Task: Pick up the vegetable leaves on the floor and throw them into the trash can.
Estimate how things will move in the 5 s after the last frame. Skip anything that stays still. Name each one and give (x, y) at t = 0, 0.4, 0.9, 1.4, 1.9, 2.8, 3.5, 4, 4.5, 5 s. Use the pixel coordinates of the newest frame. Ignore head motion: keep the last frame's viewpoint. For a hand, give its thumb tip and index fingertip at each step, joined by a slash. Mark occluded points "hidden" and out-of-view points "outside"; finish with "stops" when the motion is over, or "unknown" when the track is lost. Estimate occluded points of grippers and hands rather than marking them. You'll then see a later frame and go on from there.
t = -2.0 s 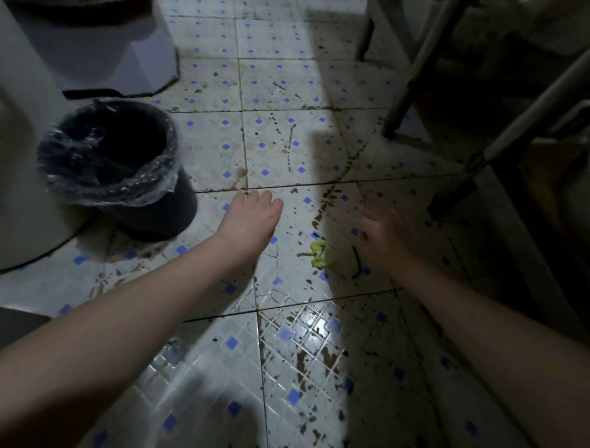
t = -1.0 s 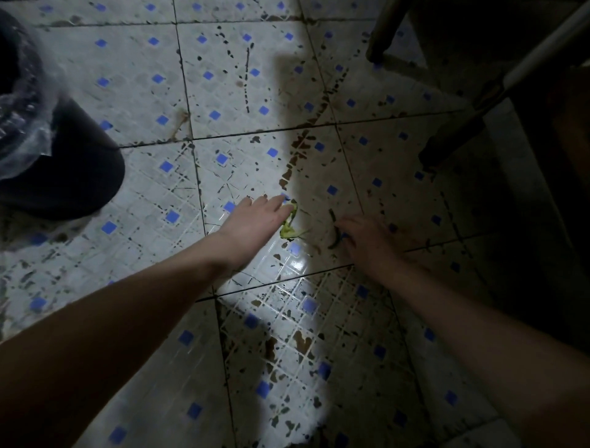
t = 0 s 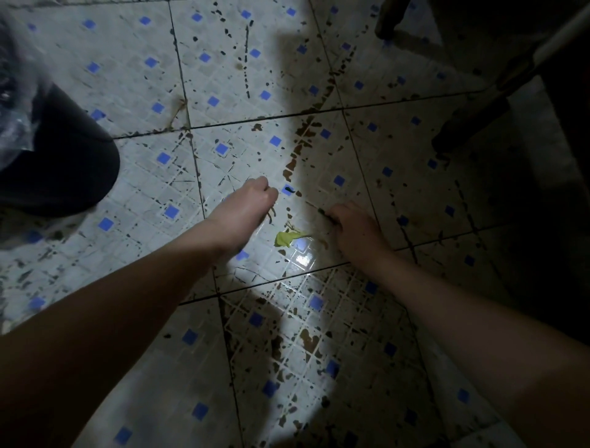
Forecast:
light green leaf scrap: (271, 213) (251, 212) (236, 218) (225, 218) (224, 215) (168, 181) outside outside outside hidden
light green leaf scrap: (286, 238) (286, 238) (279, 244) (279, 212) (268, 191) (217, 182) outside outside outside hidden
dark green vegetable stem: (327, 216) (289, 220) (285, 226) (281, 203) (278, 181) (240, 167) (78, 73) outside outside hidden
left hand: (252, 207)/(268, 202) (233, 203)/(247, 197) (212, 205)/(231, 203) (203, 200)/(222, 193) (201, 204)/(219, 196) (133, 193)/(153, 171) outside outside outside outside
right hand: (342, 225)/(328, 218) (303, 232)/(291, 225) (305, 241)/(287, 234) (304, 207)/(288, 205) (291, 191)/(282, 183) (257, 172)/(238, 166) (85, 72)/(70, 67) outside outside outside

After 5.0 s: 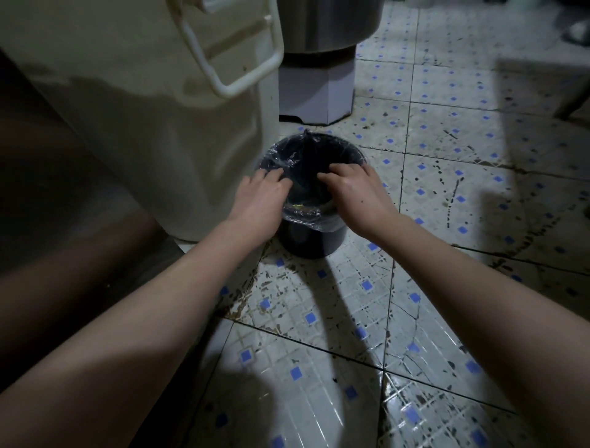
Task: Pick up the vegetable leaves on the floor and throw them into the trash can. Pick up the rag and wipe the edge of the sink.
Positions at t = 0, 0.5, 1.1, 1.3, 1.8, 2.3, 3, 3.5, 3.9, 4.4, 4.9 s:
left hand: (272, 196)/(288, 173) (310, 200)/(316, 180) (343, 164)/(347, 147) (344, 106)/(348, 89) unknown
right hand: (335, 189)/(320, 167) (372, 201)/(353, 179) (429, 209)/(408, 177) (474, 157)/(443, 127) unknown

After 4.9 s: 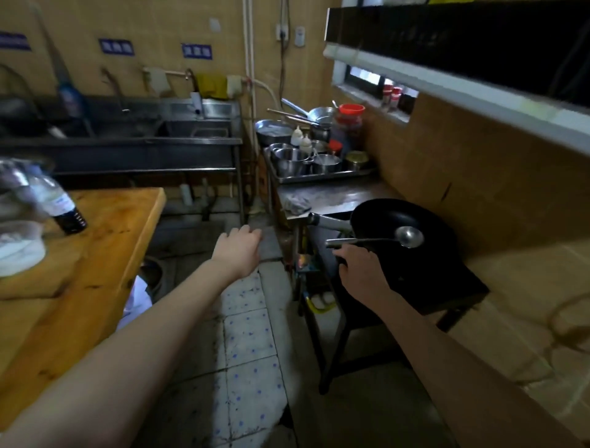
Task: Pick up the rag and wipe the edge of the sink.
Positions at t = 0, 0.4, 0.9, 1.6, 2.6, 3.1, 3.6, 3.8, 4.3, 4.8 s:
gray rag: (297, 200) (297, 200) (297, 200) (294, 197) (270, 200) (241, 163) (225, 145) (223, 140) (218, 137) (218, 144)
left hand: (258, 246)/(259, 235) (242, 217)/(243, 211) (231, 176)/(234, 173) (243, 172)/(246, 171) (232, 167)/(234, 167) (198, 148)/(199, 148) (181, 132)/(183, 134) (181, 128)/(183, 129) (186, 125)/(187, 126) (186, 126)/(188, 127)
right hand: (343, 262)/(333, 251) (321, 227)/(313, 222) (285, 192)/(280, 188) (289, 192)/(288, 190) (270, 193)/(265, 189) (240, 157)/(237, 152) (224, 137)/(220, 134) (222, 133)/(218, 129) (217, 129)/(214, 125) (216, 137)/(215, 133)

